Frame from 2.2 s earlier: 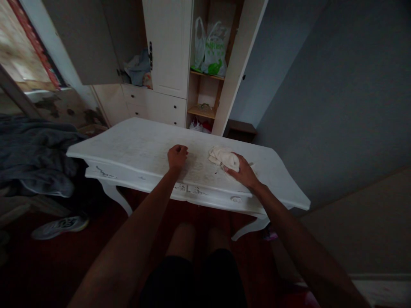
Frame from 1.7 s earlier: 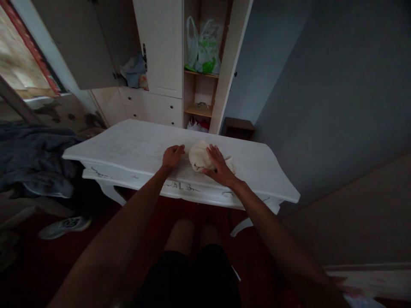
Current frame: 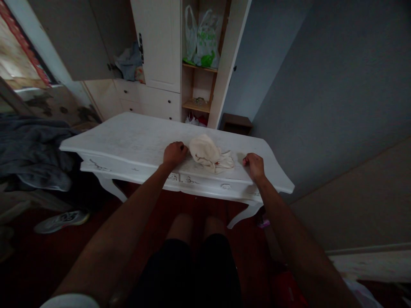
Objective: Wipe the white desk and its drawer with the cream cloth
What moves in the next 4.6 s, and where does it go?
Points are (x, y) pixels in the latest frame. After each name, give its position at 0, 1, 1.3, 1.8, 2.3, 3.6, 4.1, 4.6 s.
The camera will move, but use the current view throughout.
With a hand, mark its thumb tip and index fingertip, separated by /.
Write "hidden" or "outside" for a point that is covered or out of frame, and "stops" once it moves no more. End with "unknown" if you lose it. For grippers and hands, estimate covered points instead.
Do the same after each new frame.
cream cloth: (208, 153) (208, 153) (208, 153) (208, 153) (208, 153) (208, 153) (208, 153) (216, 159)
white desk drawer: (225, 186) (225, 186) (225, 186) (226, 190) (227, 205) (224, 222) stops
left hand: (185, 147)/(185, 151) (174, 140)/(177, 142) (174, 140)/(177, 142) (175, 141)/(178, 143) (176, 141)/(179, 145) (180, 144)/(180, 148) unknown
right hand: (247, 157)/(247, 162) (231, 186)/(225, 193) (229, 184)/(224, 189) (229, 193)/(224, 198) (232, 225)/(227, 232) (227, 259)/(221, 264) (223, 254)/(218, 249) (222, 256)/(218, 248)

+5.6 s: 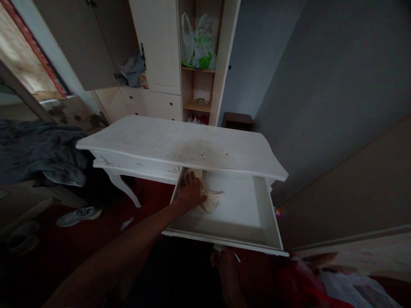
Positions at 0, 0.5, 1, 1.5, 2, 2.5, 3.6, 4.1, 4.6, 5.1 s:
cream cloth: (203, 192) (203, 193) (210, 190) (235, 200) (245, 202) (246, 223) (199, 205) (201, 186) (199, 183) (197, 188)
left hand: (204, 196)/(197, 179) (205, 195)/(195, 172) (211, 184)/(203, 168) (236, 194)/(237, 177) (249, 200)/(257, 189) (250, 236)/(261, 235) (193, 226)/(206, 211) (196, 192)/(203, 190) (198, 180)/(201, 175) (196, 198)/(196, 189)
right hand: (223, 241)/(215, 250) (220, 245)/(215, 255) (219, 245)/(215, 252) (216, 243)/(216, 238) (216, 243)/(215, 237) unknown

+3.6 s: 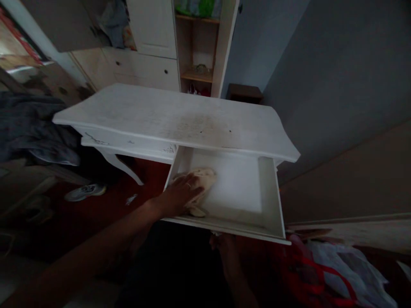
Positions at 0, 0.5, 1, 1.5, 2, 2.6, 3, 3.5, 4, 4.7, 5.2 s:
cream cloth: (198, 187) (199, 166) (197, 163) (195, 168) (192, 200) (252, 220) (259, 221) (227, 213) (191, 206) (189, 199) (217, 210)
left hand: (191, 207)/(205, 192) (194, 173)/(202, 171) (196, 160)/(200, 155) (194, 179)/(194, 170) (189, 207)/(194, 207) (248, 238)/(261, 242) (267, 236)/(280, 244) (214, 221)/(229, 236) (171, 206)/(178, 221) (181, 195)/(192, 189) (227, 208)/(240, 207)
right hand: (222, 229)/(214, 234) (216, 226)/(214, 218) (215, 219)/(210, 226) (220, 225)/(216, 221) (221, 230)/(216, 238) (221, 226)/(215, 232) (218, 231)/(214, 243) (222, 229)/(215, 236) (221, 229)/(215, 235) (222, 229)/(216, 233) (221, 229)/(218, 232)

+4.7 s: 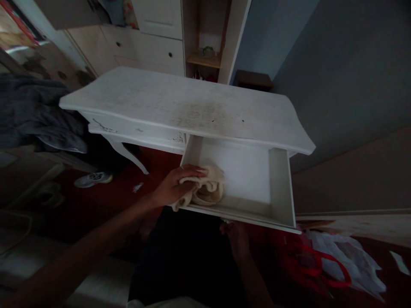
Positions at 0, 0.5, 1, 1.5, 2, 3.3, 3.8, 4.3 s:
cream cloth: (203, 187) (228, 199) (236, 181) (238, 181) (254, 174) (248, 180) (251, 180) (254, 180)
white desk drawer: (237, 181) (234, 182) (232, 182) (229, 183) (226, 183) stops
left hand: (196, 183)/(206, 178) (238, 197)/(252, 197) (233, 161)/(238, 151) (246, 188)/(250, 165) (261, 171)/(268, 159) (257, 178)/(268, 169) unknown

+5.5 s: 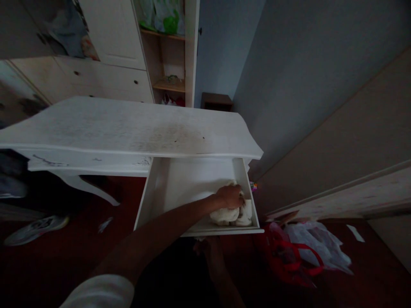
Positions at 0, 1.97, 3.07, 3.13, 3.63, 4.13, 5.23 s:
cream cloth: (231, 211) (237, 209) (159, 180) (157, 181) (166, 215) (221, 224) (225, 208)
left hand: (242, 199)/(239, 193) (258, 201)/(242, 195) (153, 172)/(155, 165) (151, 175)/(153, 168) (159, 225)/(167, 212) (233, 231)/(236, 223) (243, 219)/(241, 206)

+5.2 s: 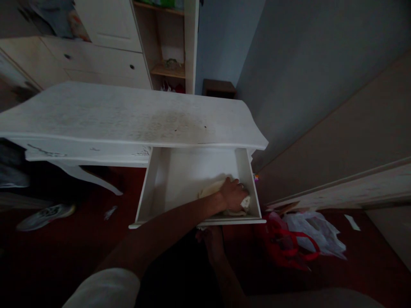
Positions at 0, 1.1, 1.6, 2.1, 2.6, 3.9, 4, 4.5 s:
cream cloth: (226, 198) (177, 189) (181, 172) (212, 168) (222, 174) (167, 121) stops
white desk drawer: (199, 187) (207, 191) (206, 191) (204, 190) (203, 188) (204, 185) (204, 185) (202, 181)
left hand: (244, 209)/(243, 196) (176, 183)/(184, 175) (188, 156)/(186, 156) (223, 163)/(225, 156) (228, 167)/(235, 158) (163, 122)/(152, 105) stops
right hand: (207, 222)/(200, 229) (206, 222)/(204, 230) (206, 221)/(202, 226) (208, 217)/(205, 213) (205, 218)/(204, 211) (209, 226)/(200, 231) (211, 225)/(202, 230) (208, 212)/(200, 219)

